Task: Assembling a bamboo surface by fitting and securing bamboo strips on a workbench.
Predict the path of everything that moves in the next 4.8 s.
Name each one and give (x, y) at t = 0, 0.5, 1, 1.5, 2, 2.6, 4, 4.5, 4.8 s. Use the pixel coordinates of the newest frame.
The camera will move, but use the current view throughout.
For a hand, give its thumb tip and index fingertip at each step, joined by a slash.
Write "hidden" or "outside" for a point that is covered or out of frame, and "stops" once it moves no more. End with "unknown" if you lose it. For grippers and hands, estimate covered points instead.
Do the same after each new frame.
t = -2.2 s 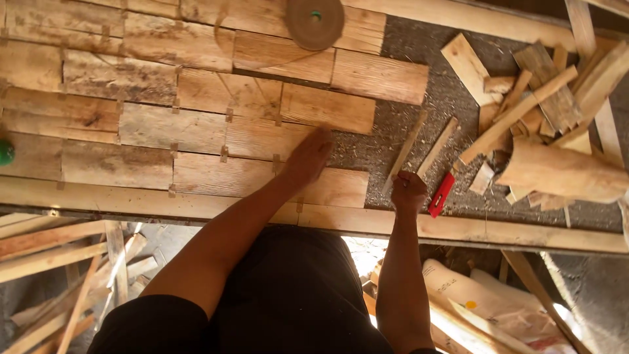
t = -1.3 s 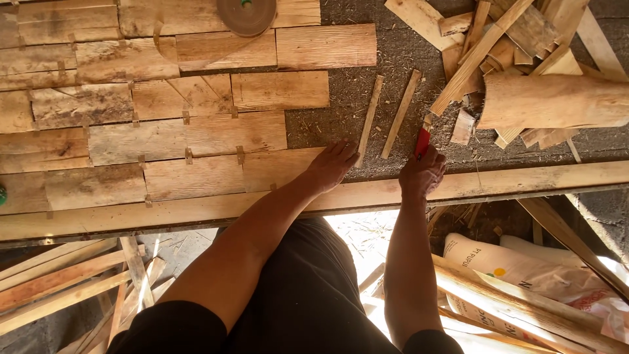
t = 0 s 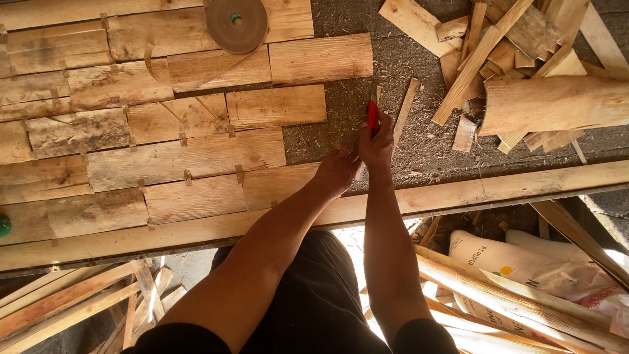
red utility knife: (372, 115) (378, 109) (378, 107) (376, 109) (374, 114) (373, 125) (368, 151) (367, 158) (371, 157)
narrow bamboo strip: (374, 110) (370, 121) (370, 120) (368, 122) (367, 126) (368, 126) (368, 123) (368, 128) (369, 129)
right hand: (365, 124)/(379, 112) (378, 123)/(388, 97) (377, 128)/(388, 97) (372, 133)/(379, 101) (368, 135)/(380, 107) (378, 138)/(379, 116) (369, 164)/(374, 140) (369, 169)/(371, 149) (374, 170)/(374, 150)

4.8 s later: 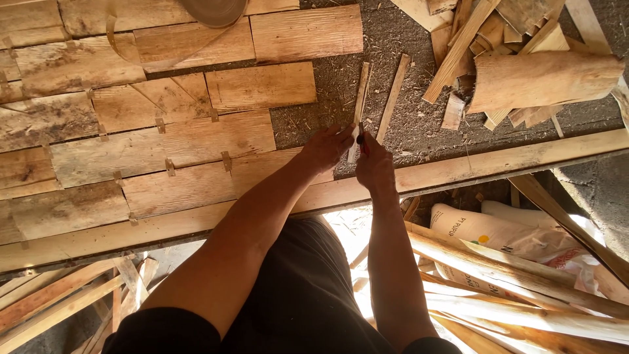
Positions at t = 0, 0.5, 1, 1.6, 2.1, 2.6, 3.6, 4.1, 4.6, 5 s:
red utility knife: (362, 141) (359, 148) (356, 157) (356, 168) (354, 174) (360, 190) (383, 105) (376, 86) (372, 82) (373, 79)
left hand: (340, 151)/(352, 138) (343, 150)/(352, 139) (342, 150)/(352, 135) (346, 151)/(352, 138) (337, 151)/(351, 134) (337, 148)/(353, 132) (317, 161)/(330, 144) (342, 167)/(353, 140) (341, 161)/(351, 138) (343, 161)/(351, 139)
right hand: (365, 154)/(364, 133) (360, 161)/(364, 140) (357, 169)/(363, 148) (357, 182)/(364, 160) (353, 187)/(359, 167) (358, 196)/(358, 174) (387, 114)/(392, 88) (375, 103)/(381, 76) (373, 109)/(383, 72) (372, 106)/(382, 69)

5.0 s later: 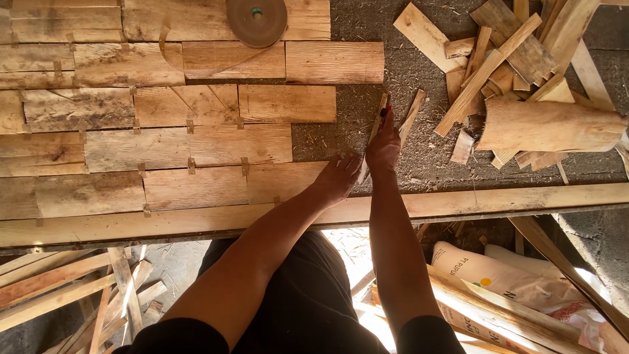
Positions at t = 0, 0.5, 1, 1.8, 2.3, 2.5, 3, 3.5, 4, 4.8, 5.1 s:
red utility knife: (385, 114) (385, 114) (382, 122) (411, 159) (415, 171) stops
narrow bamboo strip: (374, 134) (374, 135) (372, 135) (372, 136) (387, 133) (390, 133) (381, 121) (274, 91) (257, 81) (259, 82) (264, 82)
left hand: (352, 185)/(361, 166) (351, 188)/(360, 176) (349, 187)/(359, 177) (349, 186)/(359, 168) (293, 150)/(287, 126) (262, 128)/(249, 105) (255, 119)/(242, 97) (248, 116)/(242, 95) (247, 118)/(241, 98) (257, 115)/(239, 86) (255, 117)/(238, 87)
right hand: (382, 138)/(394, 106) (382, 138)/(393, 108) (375, 147)/(390, 115) (397, 182)/(418, 152) (369, 164)/(379, 159) (373, 163)/(385, 163) (386, 151)/(390, 150) (292, 99)/(288, 90) (277, 85)/(273, 77) (276, 88)/(272, 77) (290, 88)/(287, 76)

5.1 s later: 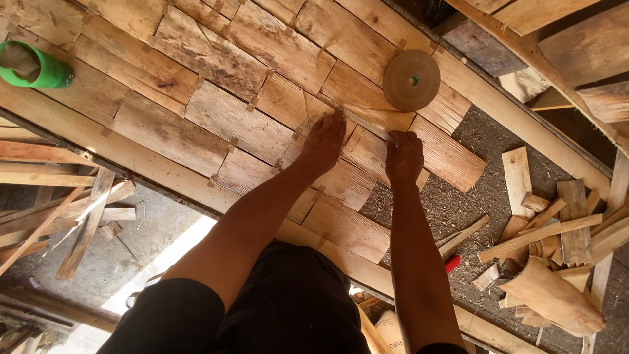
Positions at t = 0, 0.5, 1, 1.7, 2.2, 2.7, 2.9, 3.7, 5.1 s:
red utility knife: (451, 265) (451, 265) (451, 265) (451, 265) (451, 265) (452, 271) (453, 274) (462, 276) (427, 278)
narrow bamboo strip: (358, 118) (360, 119) (361, 121) (358, 119) (357, 119) (347, 128) stops
left hand: (337, 147)/(342, 115) (338, 143)/(344, 116) (339, 145)/(343, 116) (337, 145)/(342, 116) (329, 138)/(339, 118) (286, 152)/(285, 149) (253, 186)/(251, 192) (227, 258)/(230, 264) (299, 112)/(301, 107)
right hand: (386, 144)/(390, 133) (385, 151)/(395, 137) (381, 158)/(398, 139) (377, 157)/(392, 140) (396, 202)/(410, 193) (430, 260)/(450, 257) (429, 254)/(448, 254) (460, 269)/(475, 265) (416, 273)/(429, 277)

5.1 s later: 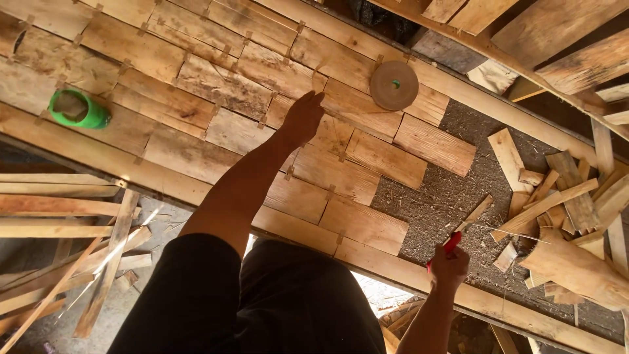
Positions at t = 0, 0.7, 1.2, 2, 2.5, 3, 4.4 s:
red utility knife: (449, 246) (377, 174) (402, 168) (388, 171) (381, 174) (443, 226) (448, 239)
piece of brown paper tape: (320, 87) (350, 122) (366, 159) (363, 163) (368, 160) (341, 169) (289, 203)
left hand: (319, 113)/(320, 109) (334, 122)/(342, 120) (373, 157)/(378, 154) (373, 164)/(385, 158) (373, 169)/(386, 157) (343, 172)/(345, 167) (102, 130)/(72, 125)
right hand: (438, 246)/(451, 249) (372, 187)/(371, 184) (398, 180)/(395, 176) (395, 182)/(395, 175) (391, 190)/(389, 179) (438, 228)/(443, 229) (294, 212)/(292, 209)

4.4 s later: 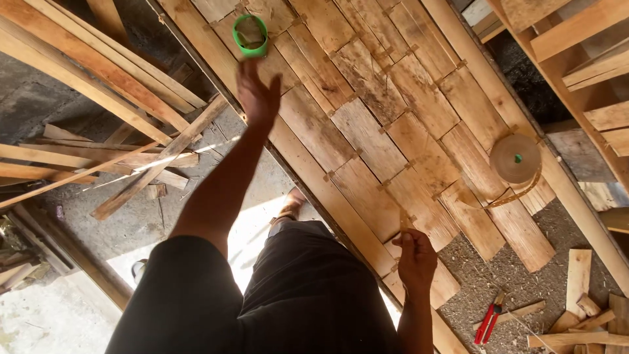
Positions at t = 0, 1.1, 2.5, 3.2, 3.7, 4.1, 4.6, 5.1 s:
red utility knife: (488, 321) (488, 321) (488, 321) (488, 321) (498, 314) (516, 320) (424, 224) (412, 214)
green cup with sponge: (251, 35) (352, 89) (385, 127) stops
piece of brown paper tape: (404, 224) (413, 221) (415, 215) (400, 206) (394, 205) (401, 200) stops
left hand: (279, 73)/(262, 56) (360, 105)/(342, 48) (410, 212)/(410, 206) (405, 196)/(409, 190) (399, 194)/(407, 184) (401, 197)/(412, 187) (398, 204)/(417, 194) (398, 207)/(416, 194)
right hand: (406, 235)/(403, 231) (413, 232)/(410, 228) (420, 224)/(418, 220) (484, 301)/(503, 304) (494, 322)/(506, 327) (509, 329)/(519, 334) (448, 245)/(445, 227) (439, 237)/(431, 218)

